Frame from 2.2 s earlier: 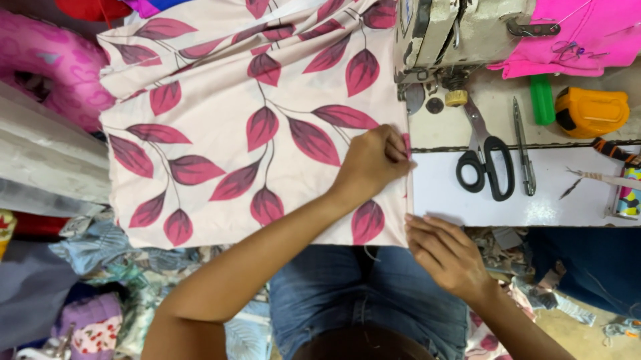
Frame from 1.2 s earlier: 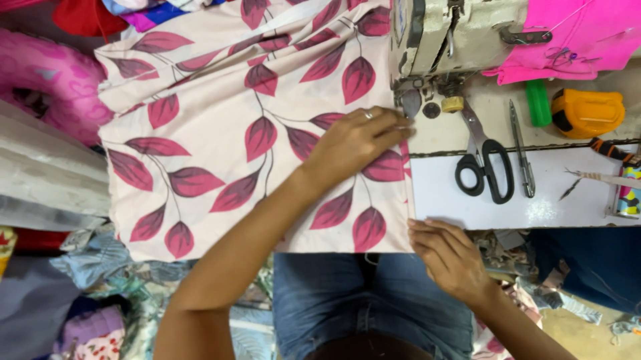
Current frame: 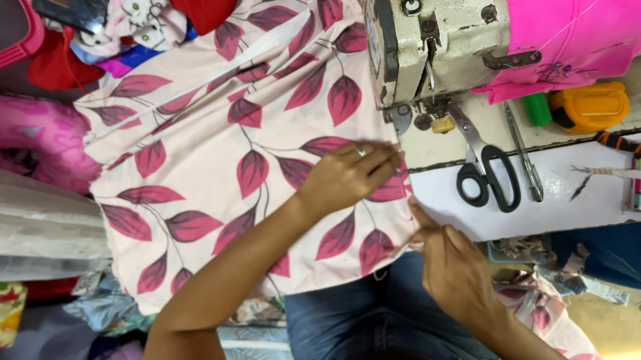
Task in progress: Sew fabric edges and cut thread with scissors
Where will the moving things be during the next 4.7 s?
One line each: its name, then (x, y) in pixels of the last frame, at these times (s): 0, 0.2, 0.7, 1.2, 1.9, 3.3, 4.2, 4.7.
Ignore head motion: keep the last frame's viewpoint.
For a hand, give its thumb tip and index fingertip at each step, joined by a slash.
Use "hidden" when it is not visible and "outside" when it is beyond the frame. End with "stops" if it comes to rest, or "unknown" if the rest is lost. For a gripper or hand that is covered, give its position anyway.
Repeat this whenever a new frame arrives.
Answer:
left hand: (391, 163)/(396, 160) (389, 168)/(397, 162) (410, 167)/(412, 166) (402, 183)/(411, 170) (394, 191)/(406, 177) (386, 186)/(402, 170) (387, 186)/(402, 171) (390, 179)/(405, 164)
right hand: (430, 238)/(421, 252) (424, 231)/(420, 244) (421, 229)/(426, 247) (422, 229)/(427, 246) (437, 238)/(415, 230) (422, 231)/(406, 199) (411, 230)/(407, 214) (406, 221)/(412, 215)

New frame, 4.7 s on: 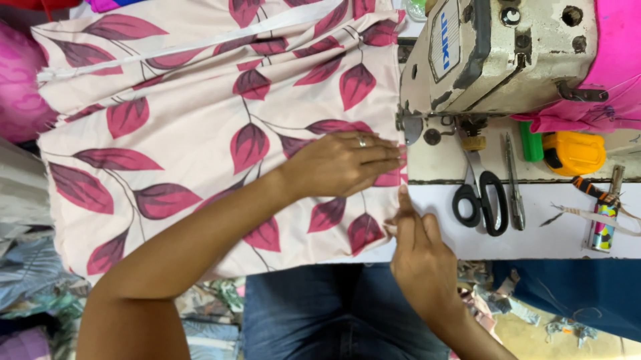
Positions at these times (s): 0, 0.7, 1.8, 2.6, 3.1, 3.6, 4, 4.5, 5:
pale pink leaf-print fabric: (247, 142) (253, 143) (250, 146) (239, 146) (234, 142) (243, 131) (250, 128) (258, 125) (261, 119)
left hand: (385, 177)/(401, 165) (388, 166)/(400, 158) (385, 167)/(396, 160) (397, 65)/(387, 74) (392, 59)/(390, 56) (406, 57)/(391, 54) (412, 52)/(390, 51) (391, 63)/(384, 54) (384, 157)/(402, 152)
right hand: (393, 218)/(400, 213) (395, 211)/(404, 217) (400, 210)/(407, 212) (389, 243)/(381, 250) (382, 240)/(385, 231) (391, 240)/(387, 230) (400, 232)/(394, 223) (408, 231)/(399, 222) (408, 231)/(399, 220)

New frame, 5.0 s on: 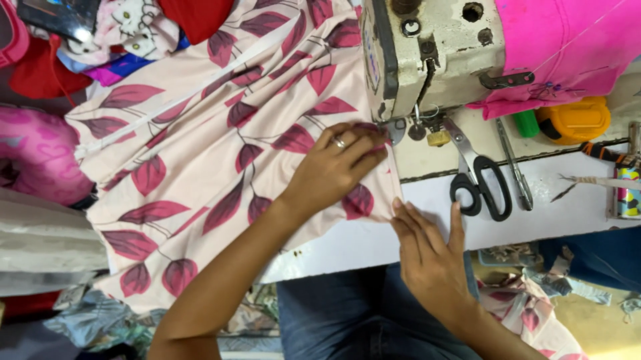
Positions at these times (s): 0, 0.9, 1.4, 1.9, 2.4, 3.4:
pale pink leaf-print fabric: (240, 150) (248, 150) (239, 164) (235, 162) (221, 155) (225, 150)
left hand: (370, 160)/(386, 152) (379, 176)/(393, 163) (372, 169)/(389, 155) (351, 217)/(361, 185) (260, 198)/(261, 180) (375, 199)/(384, 178)
right hand: (401, 232)/(393, 222) (401, 231)/(397, 220) (400, 224)/(396, 215) (400, 227)/(389, 218) (390, 222)/(386, 217) (387, 198)/(396, 200)

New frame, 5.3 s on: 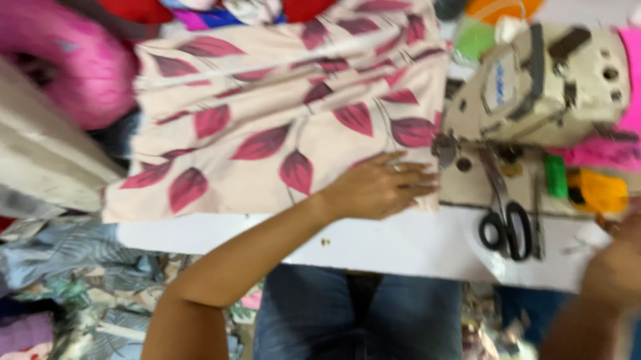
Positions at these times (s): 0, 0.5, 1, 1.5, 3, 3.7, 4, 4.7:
pale pink leaf-print fabric: (296, 118) (302, 126) (305, 122) (305, 119) (299, 124) (300, 123) (299, 124) (293, 131)
left hand: (422, 206)/(435, 194) (424, 211)/(438, 198) (428, 213)/(440, 192) (427, 209)/(441, 193) (424, 200)/(445, 182) (427, 188)/(439, 179) (421, 182)/(429, 158) (424, 171)/(438, 139)

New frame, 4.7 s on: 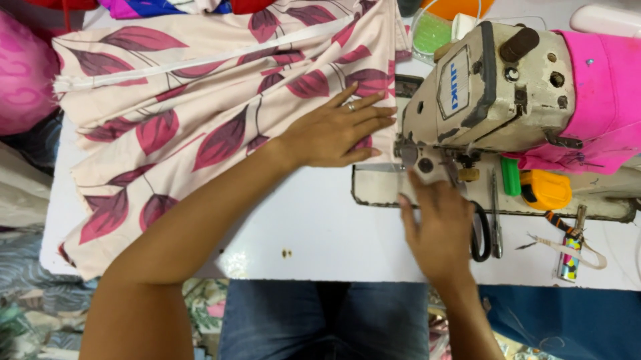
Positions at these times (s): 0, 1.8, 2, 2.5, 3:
pale pink leaf-print fabric: (245, 116) (240, 101) (237, 99) (206, 120) (208, 120)
black-handled scissors: (466, 207) (466, 207) (466, 207) (443, 197) (406, 251)
left hand: (379, 154)/(392, 122) (372, 132)/(388, 109) (364, 121)/(371, 86) (333, 116)/(317, 71) (328, 109)/(323, 110)
right hand: (404, 193)/(413, 169) (548, 219)/(551, 209) (456, 221)/(468, 203) (438, 231)/(457, 190) (429, 292)/(415, 252)

